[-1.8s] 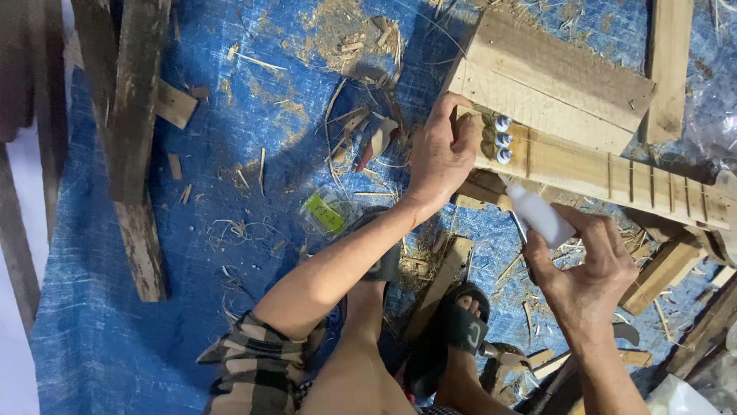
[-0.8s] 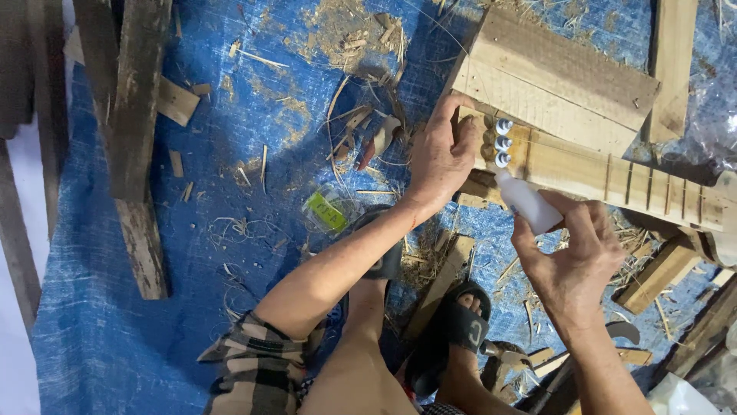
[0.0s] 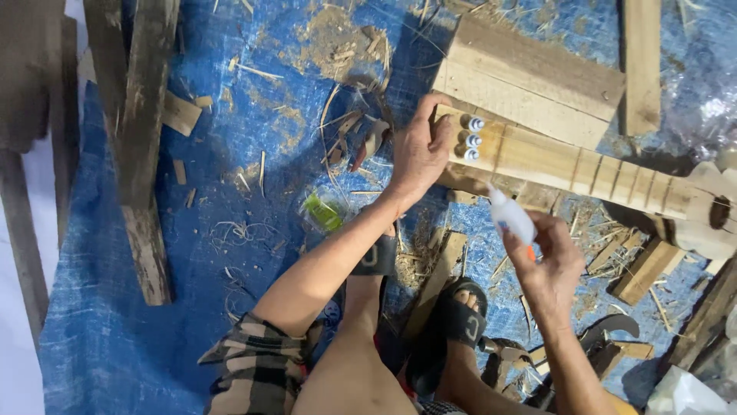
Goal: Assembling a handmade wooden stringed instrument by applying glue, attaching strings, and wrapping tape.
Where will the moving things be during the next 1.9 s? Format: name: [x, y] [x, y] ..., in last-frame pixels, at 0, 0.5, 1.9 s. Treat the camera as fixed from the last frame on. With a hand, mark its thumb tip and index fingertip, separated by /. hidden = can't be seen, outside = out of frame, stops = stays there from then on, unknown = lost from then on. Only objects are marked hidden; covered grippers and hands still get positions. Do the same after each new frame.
handmade wooden guitar: [622, 183] [627, 194] [652, 207]
small white glue bottle: [511, 216] [614, 320] [666, 322]
left hand: [453, 122]/[453, 104] [446, 120]/[440, 105] [412, 150]/[411, 133]
right hand: [506, 234]/[524, 216] [593, 320]/[612, 321] [669, 357]/[694, 363]

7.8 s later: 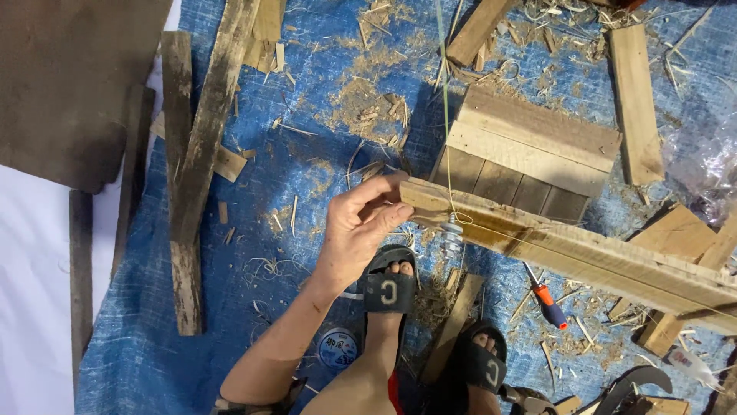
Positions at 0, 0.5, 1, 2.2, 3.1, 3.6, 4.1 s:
handmade wooden guitar: [645, 277] [636, 281] [616, 230] [488, 181] [517, 181] stops
thin nylon string: hidden hidden [500, 188] [405, 154] hidden hidden hidden
left hand: [411, 209]/[413, 188] [408, 197]/[413, 178] [353, 166]/[357, 149] [284, 137]/[281, 132] [285, 126]/[280, 125] [176, 173]/[180, 175] [54, 189]/[46, 179]

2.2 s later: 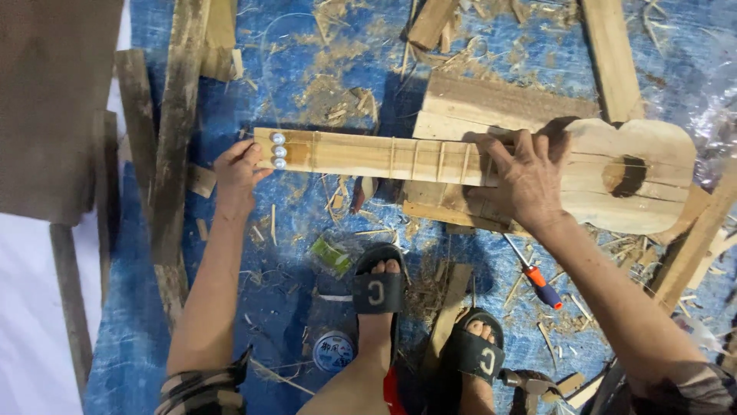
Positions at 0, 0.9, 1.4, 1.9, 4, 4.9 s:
handmade wooden guitar: [472, 164] [497, 162] stops
left hand: [259, 144]/[255, 139] [258, 132]/[252, 132] [153, 193]/[157, 195] [26, 228]/[15, 218] unknown
right hand: [475, 197]/[482, 141] [482, 282]/[482, 253] [537, 347]/[535, 338] [537, 386]/[537, 374] [639, 236]/[646, 211] unknown

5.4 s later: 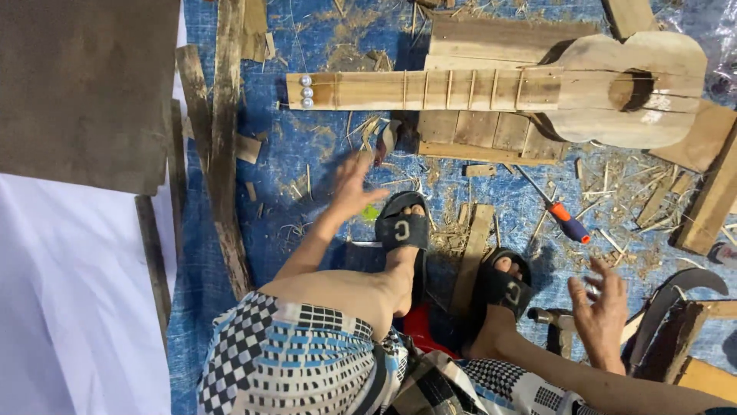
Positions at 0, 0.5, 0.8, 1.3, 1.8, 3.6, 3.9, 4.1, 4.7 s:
small wooden stick with nylon line: hidden hidden hidden hidden [92, 225] hidden hidden [662, 179] [650, 215]
left hand: [388, 192]/[372, 151] [333, 185]/[344, 189] [344, 170]/[355, 180] [262, 159]/[285, 160] [47, 125]/[111, 139] [231, 194]/[233, 192] [233, 174]/[231, 168] [275, 145]/[283, 122] [680, 232]/[665, 228]
right hand: [572, 279]/[592, 259] [553, 291]/[549, 283] [547, 281]/[543, 270] [705, 270]/[701, 255] [640, 205]/[622, 173] unknown

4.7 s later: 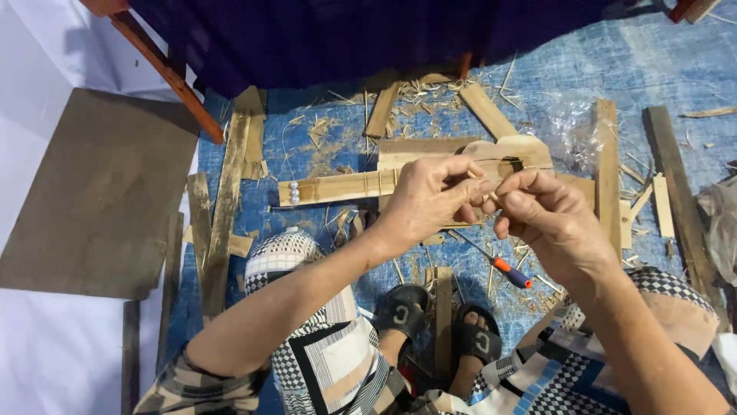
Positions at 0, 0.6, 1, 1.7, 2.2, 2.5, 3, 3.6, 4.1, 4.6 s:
small wooden stick with nylon line: [484, 188] [482, 182] [541, 180] [668, 169] [705, 159] outside [566, 234] [442, 279] [477, 279] hidden
folded reddish sandpaper piece: [354, 229] [354, 229] [354, 229] [354, 229] [354, 229] [354, 229] [354, 229] [354, 225] [313, 255] [457, 243]
left hand: [491, 187]/[490, 190] [490, 197]/[491, 174] [479, 214]/[479, 241] [263, 207]/[261, 221] [159, 238]/[160, 251] [145, 242]/[147, 259] [217, 275]/[217, 245] [360, 229]/[347, 227] [317, 263]/[320, 258] [455, 239]/[456, 236]
right hand: [507, 199]/[503, 196] [498, 210]/[493, 206] [548, 208]/[546, 210] [657, 194]/[661, 201] [688, 186]/[687, 182] [735, 197]/[727, 196] [570, 246]/[575, 257] [451, 287]/[450, 288] [483, 286]/[482, 288] [445, 254]/[448, 259]

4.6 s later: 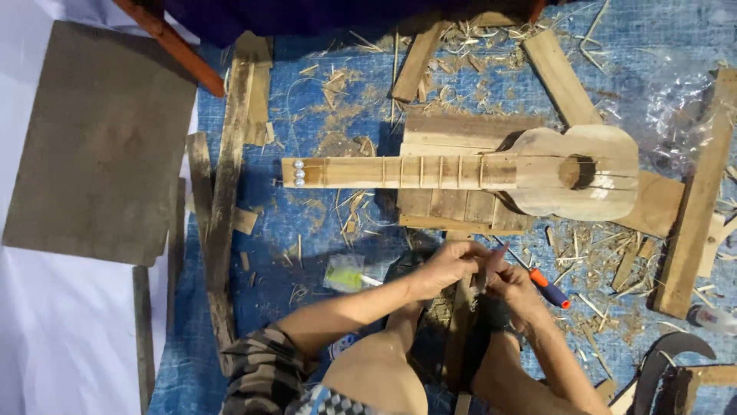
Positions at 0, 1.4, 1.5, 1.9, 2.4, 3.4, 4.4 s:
folded reddish sandpaper piece: [493, 265] [570, 210] [541, 206] [565, 200] [575, 200] [593, 195] [600, 197]
left hand: [491, 266]/[493, 261] [449, 177]/[457, 192] stops
right hand: [475, 271]/[478, 277] [573, 211]/[580, 205] [553, 206]/[563, 198] [568, 204]/[567, 191] [588, 202]/[593, 185] [613, 200]/[605, 171] [620, 200]/[611, 175]

